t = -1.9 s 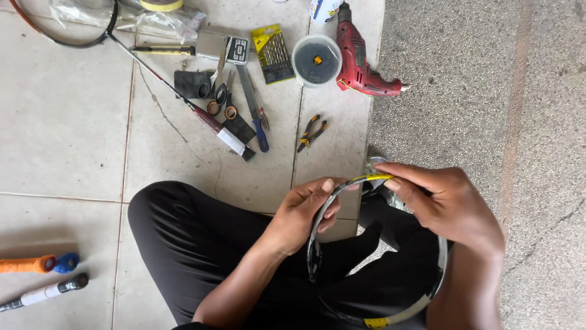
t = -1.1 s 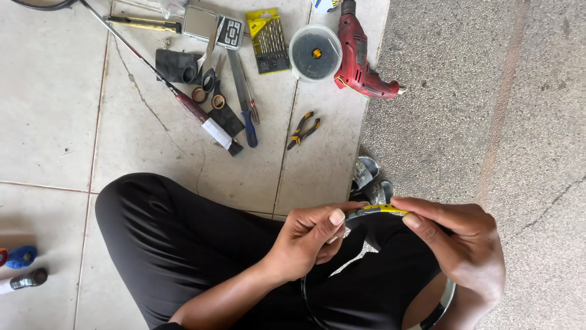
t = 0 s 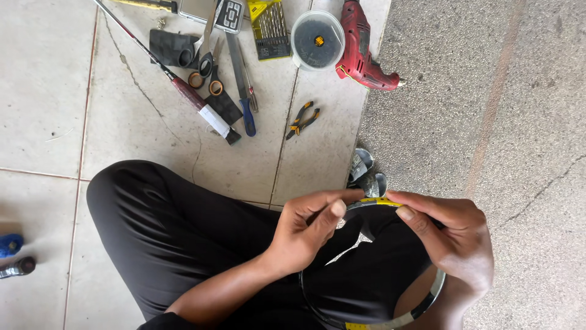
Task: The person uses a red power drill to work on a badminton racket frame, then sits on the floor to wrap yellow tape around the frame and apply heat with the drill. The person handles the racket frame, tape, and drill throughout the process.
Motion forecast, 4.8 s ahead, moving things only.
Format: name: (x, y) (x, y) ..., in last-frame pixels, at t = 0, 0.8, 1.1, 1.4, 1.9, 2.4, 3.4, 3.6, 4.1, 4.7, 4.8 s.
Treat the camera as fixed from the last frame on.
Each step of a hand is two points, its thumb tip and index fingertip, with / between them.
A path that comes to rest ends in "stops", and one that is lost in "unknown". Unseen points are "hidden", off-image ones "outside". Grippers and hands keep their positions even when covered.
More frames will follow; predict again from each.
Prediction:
black and yellow badminton racket: (359, 325) (342, 322) (341, 307) (337, 310) (333, 318) (340, 312) (338, 307) (339, 307) (341, 303) (346, 301) (352, 299)
left hand: (343, 210)/(358, 195) (336, 214)/(347, 204) (332, 192)/(336, 186) (333, 183)/(334, 175) (339, 190)/(335, 182) (334, 213)/(333, 177) (337, 198)/(331, 188) (339, 200)/(334, 188) (336, 189)/(326, 186) (339, 192)/(326, 191) (340, 198)/(329, 195)
right hand: (402, 211)/(394, 193) (387, 221)/(377, 204) (400, 197)/(378, 170) (409, 165)/(371, 154) (355, 194)/(345, 213) (370, 212)/(358, 199) (371, 218)/(360, 208) (371, 217)/(358, 207) (369, 203)/(355, 201) (377, 210)/(353, 206) (387, 220)/(356, 215)

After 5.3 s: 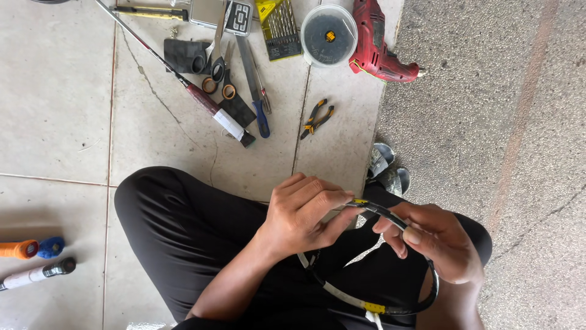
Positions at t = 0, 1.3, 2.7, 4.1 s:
black and yellow badminton racket: (375, 308) (374, 305) (420, 270) (449, 178)
left hand: (361, 206)/(350, 199) (359, 200)/(346, 194) (308, 158)/(296, 153) (415, 265)/(428, 248)
right hand: (409, 233)/(380, 228) (407, 222)/(379, 216) (398, 214)/(382, 197) (484, 170)/(463, 183)

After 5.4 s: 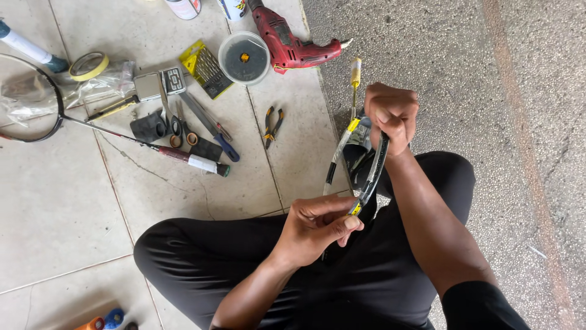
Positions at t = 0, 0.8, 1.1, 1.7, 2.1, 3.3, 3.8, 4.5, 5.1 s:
black and yellow badminton racket: (353, 125) (349, 127) (350, 130) (347, 131) (349, 128) (355, 133) (350, 134) (355, 157) (322, 229)
left hand: (357, 222)/(362, 201) (353, 222)/(356, 199) (353, 225)/(355, 197) (350, 222)/(352, 195) (350, 218)/(351, 194) (345, 205)/(346, 183) (329, 191)/(333, 174) (260, 156)/(276, 153) (263, 164)/(264, 157)
right hand: (381, 116)/(382, 129) (376, 111)/(379, 127) (375, 113)/(378, 129) (369, 114)/(374, 129) (377, 110)/(381, 128) (368, 101)/(375, 122) (364, 96)/(372, 119) (350, 103)/(373, 138) (315, 242)/(321, 224)

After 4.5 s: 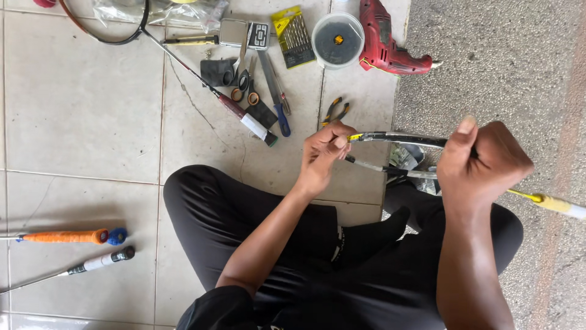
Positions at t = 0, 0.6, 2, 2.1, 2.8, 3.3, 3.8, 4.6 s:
black and yellow badminton racket: (444, 176) (389, 233) (383, 244) (384, 238) (392, 197) (393, 239) (379, 237) (373, 242)
red power drill: (383, 44) (383, 44) (383, 44) (383, 44) (377, 27) (405, 29) (576, 90) (527, 201)
left hand: (343, 139)/(355, 142) (344, 147)/(348, 141) (354, 135)/(357, 130) (358, 133)/(362, 130) (374, 137)/(378, 131) (378, 140)/(380, 139) (378, 141)/(381, 133) (379, 146)/(385, 132)
right hand: (468, 121)/(466, 165) (386, 243)/(396, 227) (403, 134)/(403, 140) (398, 75)/(416, 48) (367, 75)/(395, 37) (397, 72)/(403, 48) outside/(556, 148) (570, 280)/(553, 244)

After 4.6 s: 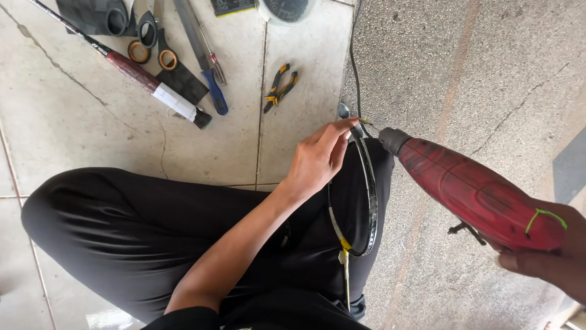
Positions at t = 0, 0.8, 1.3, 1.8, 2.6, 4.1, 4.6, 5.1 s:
black and yellow badminton racket: (345, 246) (343, 244) (345, 245) (342, 246) (342, 247) (351, 257) stops
red power drill: (472, 192) (482, 184) (480, 178) (471, 173) (468, 176) (452, 136) (454, 137) (482, 141)
right hand: (499, 260)/(486, 228) (516, 250)/(497, 197) (511, 245)/(494, 193) (500, 231)/(503, 236) (504, 235)/(497, 234) (416, 161)/(429, 156) (415, 171)/(456, 165) (436, 183)/(457, 162)

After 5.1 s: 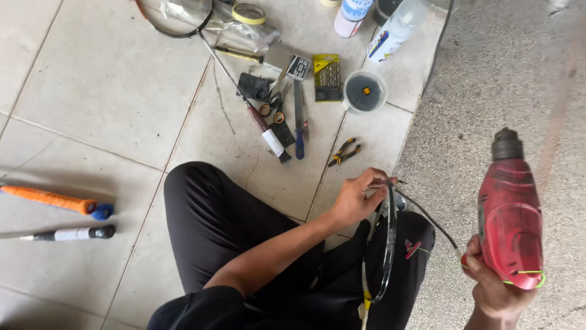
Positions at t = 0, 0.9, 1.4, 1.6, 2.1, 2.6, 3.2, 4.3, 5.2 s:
black and yellow badminton racket: (368, 298) (377, 291) (372, 284) (369, 282) (370, 280) (379, 288) (372, 305) (353, 300) (353, 297)
red power drill: (510, 218) (437, 128) (402, 124) (401, 123) (406, 113) (399, 116) (404, 120) stops
left hand: (386, 188)/(386, 181) (385, 178)/(386, 175) (379, 169)/(378, 168) (376, 167)/(375, 165) (372, 166)/(375, 162) (377, 167)/(379, 168) (369, 172)/(373, 170) (319, 162)/(318, 161) (317, 160)/(323, 170)
right hand: (470, 257)/(493, 241) (416, 162)/(443, 146) (386, 152)/(416, 130) (383, 150)/(414, 129) (386, 137)/(417, 121) (383, 140)/(411, 120) (397, 160)/(431, 137) (387, 202)/(385, 193) (387, 200)/(386, 192)

